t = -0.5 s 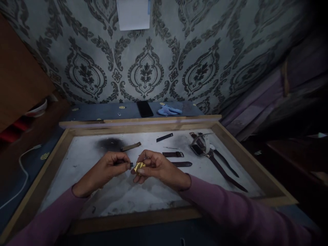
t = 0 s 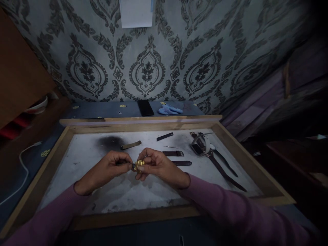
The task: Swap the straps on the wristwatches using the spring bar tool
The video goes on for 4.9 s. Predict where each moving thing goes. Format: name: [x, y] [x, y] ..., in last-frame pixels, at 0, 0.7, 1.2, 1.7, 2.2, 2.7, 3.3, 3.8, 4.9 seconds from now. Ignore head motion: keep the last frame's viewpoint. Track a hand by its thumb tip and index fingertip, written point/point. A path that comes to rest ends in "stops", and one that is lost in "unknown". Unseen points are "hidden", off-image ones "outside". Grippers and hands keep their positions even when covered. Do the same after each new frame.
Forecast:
round gold watch case: [139, 165] [138, 167] [139, 167] [138, 167] [139, 165] [139, 166] [140, 165] [140, 165] [147, 163]
right hand: [137, 168]/[140, 162] [137, 171]/[137, 166] [137, 171]/[138, 165] [136, 171]/[137, 166] [137, 168]/[139, 164] [136, 172]/[139, 167] [138, 169]/[138, 165] [136, 170]/[139, 166] [136, 165]/[141, 170]

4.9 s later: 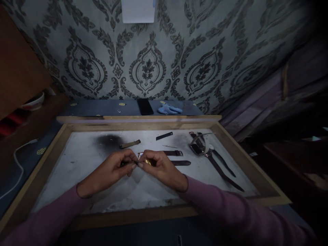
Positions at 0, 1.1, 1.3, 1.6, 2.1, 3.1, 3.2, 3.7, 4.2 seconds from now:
round gold watch case: [147, 162] [142, 158] [142, 159] [142, 159] [143, 157] [142, 154] [141, 156] [140, 160] [140, 160]
left hand: [138, 165]/[137, 168] [135, 159]/[132, 165] [136, 160]/[133, 165] [136, 160]/[133, 165] [137, 160]/[135, 166] [135, 155]/[133, 164] [134, 155]/[132, 163] [135, 158]/[134, 165] [137, 160]/[132, 166]
right hand: [136, 165]/[140, 169] [139, 164]/[135, 152] [139, 165]/[136, 152] [139, 165]/[135, 152] [139, 160]/[137, 153] [141, 158]/[140, 149] [141, 159]/[140, 153] [139, 161]/[138, 157] [139, 162]/[134, 156]

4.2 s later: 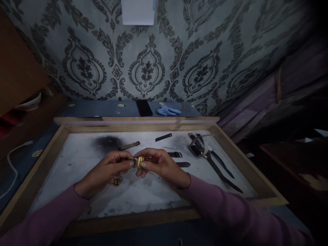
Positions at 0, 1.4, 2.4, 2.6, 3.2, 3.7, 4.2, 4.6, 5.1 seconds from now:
round gold watch case: [140, 162] [140, 161] [140, 163] [140, 164] [140, 166] [141, 162] [147, 159] [141, 162] [140, 160]
gold watch strap with clasp: [121, 175] [127, 161] [125, 163] [125, 163] [126, 165] [131, 161] [132, 162] [131, 162] [129, 158]
left hand: [137, 162]/[132, 168] [136, 161]/[134, 168] [136, 163]/[134, 169] [136, 165]/[134, 169] [137, 167]/[135, 170] [134, 158]/[133, 167] [135, 162]/[134, 170] [135, 160]/[131, 169] [132, 157]/[130, 166]
right hand: [140, 165]/[134, 158] [139, 164]/[136, 158] [136, 167]/[135, 162] [135, 167]/[135, 163] [134, 169]/[136, 166] [137, 164]/[139, 162] [138, 163]/[141, 162] [140, 164]/[137, 155] [140, 161]/[137, 156]

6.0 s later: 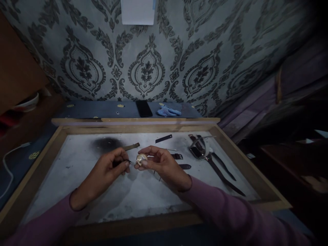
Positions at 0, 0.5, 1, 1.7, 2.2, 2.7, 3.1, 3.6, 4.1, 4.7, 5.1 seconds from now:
round gold watch case: [141, 159] [141, 162] [141, 163] [139, 167] [141, 165] [140, 167] [140, 165] [141, 165] [140, 165] [140, 169] [140, 166]
gold watch strap with clasp: [120, 163] [112, 186] [115, 182] [123, 165] [125, 165] [126, 163] [127, 162] [125, 165] [124, 167] [125, 171] [123, 164]
left hand: [131, 162]/[129, 165] [126, 154]/[132, 171] [129, 160]/[126, 170] [127, 162]/[131, 154] [134, 166]/[128, 167] [134, 166]/[137, 163] [133, 160]/[132, 169] [133, 165]/[132, 171] [134, 166]/[134, 172] [135, 173]/[134, 176] [132, 163]/[132, 172]
right hand: [140, 162]/[139, 154] [140, 165]/[141, 159] [139, 165]/[140, 159] [139, 169]/[138, 163] [141, 166]/[140, 161] [141, 169]/[139, 163] [140, 166]/[139, 162] [138, 170]/[140, 164] [136, 171]/[137, 165] [133, 177]/[136, 170] [136, 171]/[138, 166]

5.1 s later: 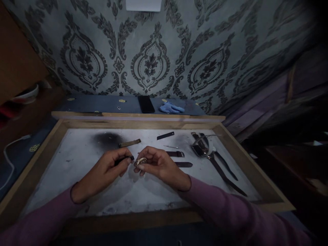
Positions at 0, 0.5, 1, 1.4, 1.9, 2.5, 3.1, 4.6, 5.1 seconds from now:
round gold watch case: [141, 162] [141, 163] [140, 163] [139, 163] [140, 163] [140, 163] [139, 166] [119, 140] [118, 139]
gold watch strap with clasp: [124, 159] [125, 165] [125, 166] [126, 167] [127, 167] [126, 166] [128, 167] [103, 158] hidden
gold watch strap with dark end: [131, 143] [131, 143] [131, 143] [131, 143] [131, 143] [131, 143] [131, 143] [134, 146] [124, 151]
left hand: [133, 159]/[133, 168] [134, 165]/[134, 173] [131, 166]/[131, 174] [130, 165]/[127, 173] [130, 166]/[128, 174] [132, 164]/[130, 169] [142, 172]/[137, 175] [119, 137]/[114, 142] [94, 121]/[94, 123]
right hand: [137, 167]/[139, 162] [136, 168]/[138, 163] [135, 168]/[137, 164] [135, 167]/[138, 161] [137, 166]/[139, 164] [137, 165]/[140, 162] [136, 165]/[138, 160] [145, 139]/[141, 138] [135, 145]/[135, 145]

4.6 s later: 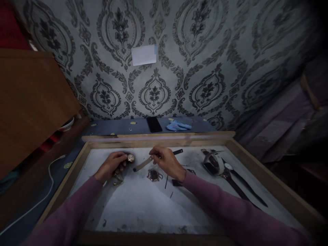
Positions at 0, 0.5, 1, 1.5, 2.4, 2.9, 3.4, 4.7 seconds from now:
round gold watch case: [131, 158] [130, 157] [130, 157] [130, 157] [132, 158] [134, 159] [155, 170] [153, 173]
gold watch strap with dark end: [143, 163] [135, 168] [138, 173] [139, 169] [124, 152] [122, 156] [138, 167] hidden
left hand: [131, 156]/[126, 160] [112, 143]/[112, 145] [80, 117]/[79, 114] [93, 130]/[92, 126] [122, 150]/[124, 151] [126, 151]/[126, 156] [145, 165]/[144, 169] [144, 174]/[146, 179]
right hand: [153, 157]/[150, 157] [144, 163]/[144, 163] [141, 163]/[143, 165] [141, 166]/[143, 166] [130, 162]/[127, 160] [132, 161]/[134, 164] [155, 169]/[151, 169] [151, 176]/[145, 170]

